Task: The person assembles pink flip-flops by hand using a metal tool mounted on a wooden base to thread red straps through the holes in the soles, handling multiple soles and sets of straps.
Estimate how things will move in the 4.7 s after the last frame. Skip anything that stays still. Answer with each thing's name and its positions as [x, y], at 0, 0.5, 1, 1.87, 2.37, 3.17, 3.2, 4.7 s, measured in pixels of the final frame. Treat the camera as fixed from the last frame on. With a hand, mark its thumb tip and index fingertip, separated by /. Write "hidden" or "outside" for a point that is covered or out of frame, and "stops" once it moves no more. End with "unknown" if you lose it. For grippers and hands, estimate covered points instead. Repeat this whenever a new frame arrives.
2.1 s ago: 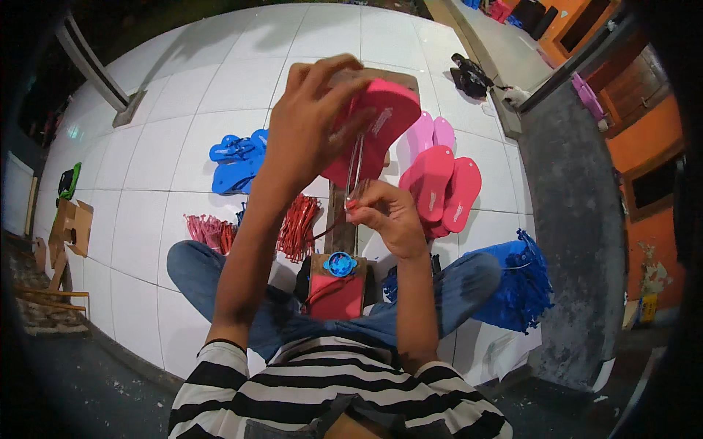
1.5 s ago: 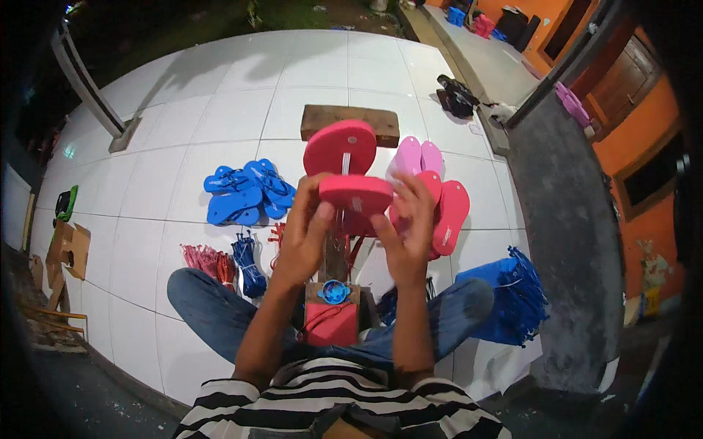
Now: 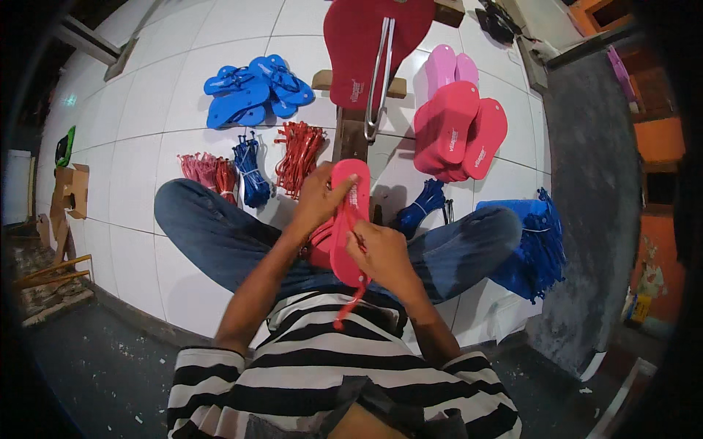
pink flip-flop sole: [349, 219] [368, 222] [380, 239] [368, 223] [329, 176] [333, 155] [336, 140] [360, 44]
red flip-flop strap: [358, 269] [372, 263] [386, 284] [387, 306] [367, 246] hidden hidden [395, 152]
left hand: [355, 180]/[347, 168] [368, 195]/[370, 196] [363, 231]/[367, 229] [379, 210]/[399, 201] [343, 184]/[351, 139] [368, 163]/[317, 114] [369, 140]/[315, 81] [383, 175]/[378, 165]
right hand: [351, 236]/[361, 236] [375, 208]/[359, 222] [386, 245]/[374, 255] [370, 236]/[378, 231] [360, 204]/[370, 180] [366, 171]/[389, 151] [369, 162]/[389, 144] [392, 152]/[398, 137]

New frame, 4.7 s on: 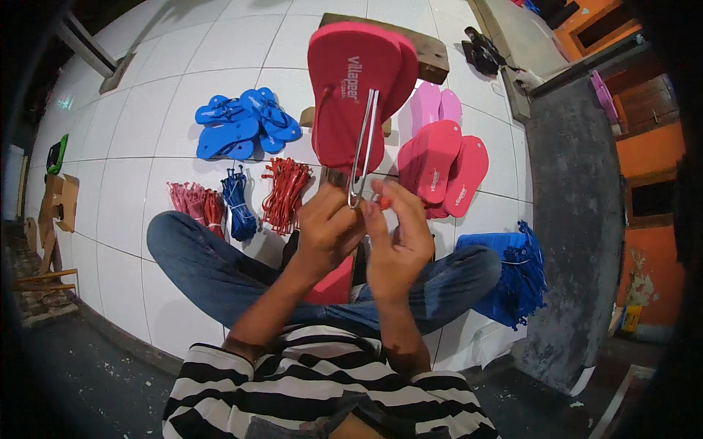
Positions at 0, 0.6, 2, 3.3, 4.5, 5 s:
pink flip-flop sole: [350, 97] [355, 93] [342, 299] [376, 209] [365, 230] [365, 230]
pink flip-flop sole: [402, 71] [402, 71] [402, 71] [402, 71] [402, 71] [367, 105]
red flip-flop strap: [379, 201] [357, 199] hidden [378, 204] hidden hidden
red flip-flop strap: [314, 269] [314, 269] hidden [326, 261] [376, 189] [423, 197]
left hand: [368, 221]/[363, 213] [348, 85]/[329, 49] [336, 343]/[325, 327] [326, 269]/[317, 255] [310, 149]/[308, 135] [368, 109]/[370, 74]
right hand: [376, 203]/[383, 189] [373, 204]/[360, 222] [355, 312]/[371, 284] [389, 210]/[390, 212] [371, 201]/[380, 178] [378, 200]/[376, 178]

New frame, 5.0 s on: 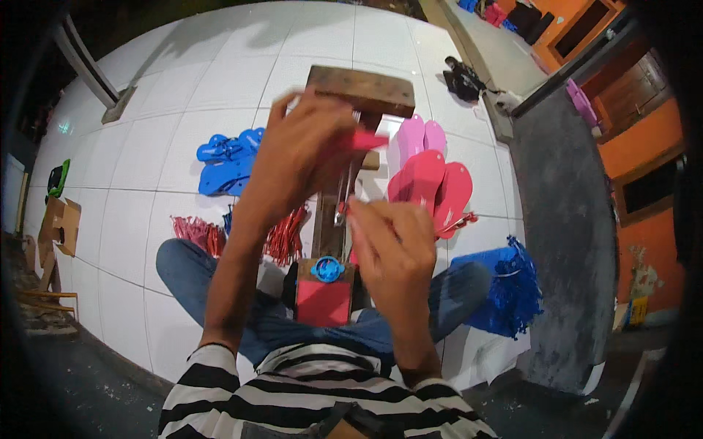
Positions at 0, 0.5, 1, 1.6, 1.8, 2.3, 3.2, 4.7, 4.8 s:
pink flip-flop sole: [351, 143] [341, 191] [339, 279] [327, 236] [351, 245] [360, 248] [367, 130] [366, 136] [366, 136]
red flip-flop strap: [406, 217] [356, 259] [329, 313] [342, 314] [315, 299] [317, 261] [322, 194] [360, 209] [356, 204]
left hand: [353, 145]/[354, 116] [344, 183]/[342, 166] [345, 277]/[338, 257] [312, 250]/[300, 226] [284, 257]/[274, 235] [331, 258]/[336, 235] [345, 123]/[327, 132] [322, 173]/[322, 167] [320, 127]/[318, 116]
right hand: [366, 221]/[363, 202] [377, 182]/[357, 177] [351, 290]/[359, 275] [346, 274]/[315, 259] [392, 250]/[360, 225] [355, 260]/[372, 235] [374, 146]/[428, 129] [360, 228]/[362, 216] [355, 224]/[357, 213]

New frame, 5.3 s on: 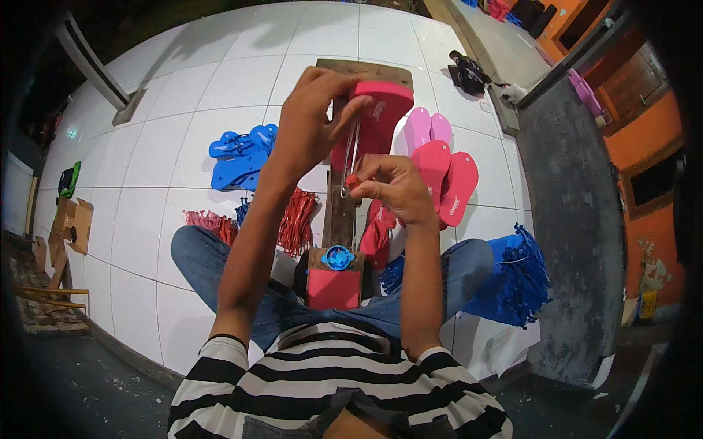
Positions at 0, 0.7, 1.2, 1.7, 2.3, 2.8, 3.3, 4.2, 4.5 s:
pink flip-flop sole: [370, 123] [367, 123] [370, 144] [366, 154] [363, 213] [376, 267] [323, 267] [323, 221] [327, 221]
red flip-flop strap: [354, 181] [352, 190] [358, 192] [358, 244] [353, 271] [360, 330] [305, 265] hidden hidden
left hand: [365, 100]/[359, 78] [365, 97]/[360, 78] [358, 135]/[351, 113] [355, 116]/[372, 126] [362, 208]/[357, 198] [372, 263]/[369, 248] [325, 226]/[323, 223] [315, 234]/[295, 234] [309, 241]/[303, 223]
right hand: [355, 190]/[357, 186] [353, 202]/[357, 196] [356, 191]/[352, 188] [355, 152]/[358, 112] [349, 223]/[349, 180] [358, 272]/[379, 240] [316, 267]/[327, 265] [350, 224]/[366, 208] [351, 227]/[369, 214]

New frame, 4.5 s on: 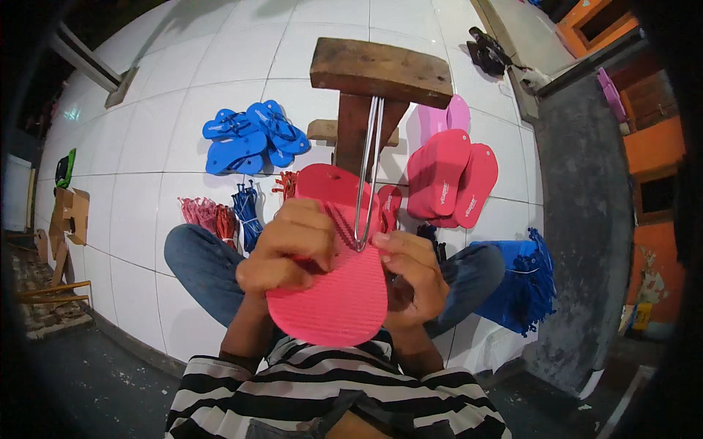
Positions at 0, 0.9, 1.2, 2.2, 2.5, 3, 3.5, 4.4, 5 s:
pink flip-flop sole: [332, 258] [350, 210] [351, 192] [358, 113] [358, 113] [358, 113] [360, 115] [337, 224] [347, 313]
red flip-flop strap: hidden [302, 340] [287, 339] [338, 189] [388, 212] [376, 214] [368, 190] hidden hidden
left hand: [309, 305]/[302, 273] [375, 233]/[320, 160] [376, 210]/[344, 146] [346, 248]/[358, 239] [375, 220]/[378, 214] [321, 192]/[311, 170] [370, 113]/[355, 81] [329, 240]/[310, 221] [343, 331]/[328, 308]
right hand: [360, 261]/[384, 253] [368, 253]/[389, 241] [383, 223]/[392, 211] [363, 258]/[365, 253] [416, 208]/[404, 204] [390, 223]/[369, 218] [382, 201]/[359, 200] [384, 237]/[363, 210] [356, 315]/[361, 273]

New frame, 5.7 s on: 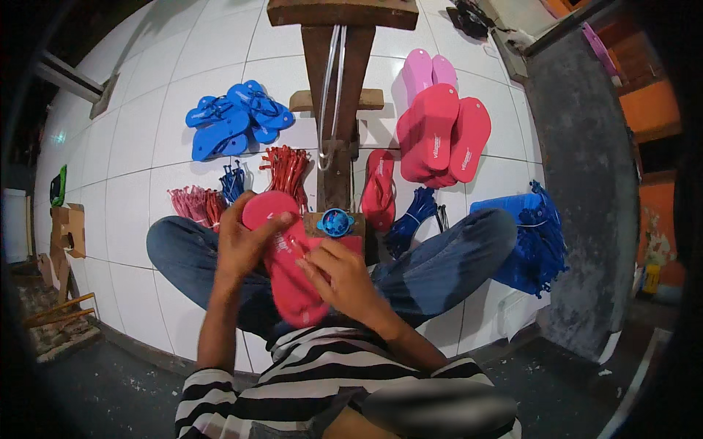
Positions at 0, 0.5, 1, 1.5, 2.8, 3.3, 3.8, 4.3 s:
pink flip-flop sole: [379, 191] [378, 179] [370, 176] [328, 223] [212, 104] [222, 113] stops
pink flip-flop sole: [286, 258] [281, 194] [281, 213] [293, 184] [224, 129] [235, 98] stops
pink flip-flop sole: [436, 127] [436, 127] [436, 127] [436, 127] [436, 127] [440, 120] [436, 116] [351, 198]
red flip-flop strap: [380, 183] [378, 176] [370, 172] [334, 232] [210, 101] [222, 108] stops
red flip-flop strap: [301, 261] [289, 179] [282, 203] [300, 169] [206, 91] hidden hidden hidden
left hand: [291, 221]/[272, 214] [239, 219]/[250, 209] [294, 253]/[293, 231] [280, 214]/[294, 205] [222, 124]/[227, 123] [264, 158]/[270, 154] [323, 189]/[324, 179] [332, 229]/[331, 194]
right hand: [305, 264]/[309, 259] [366, 197]/[394, 185] [359, 204]/[402, 178] [341, 278]/[372, 231] [305, 204]/[328, 168] [415, 139]/[443, 134] [413, 151]/[455, 141] [346, 251]/[385, 202]

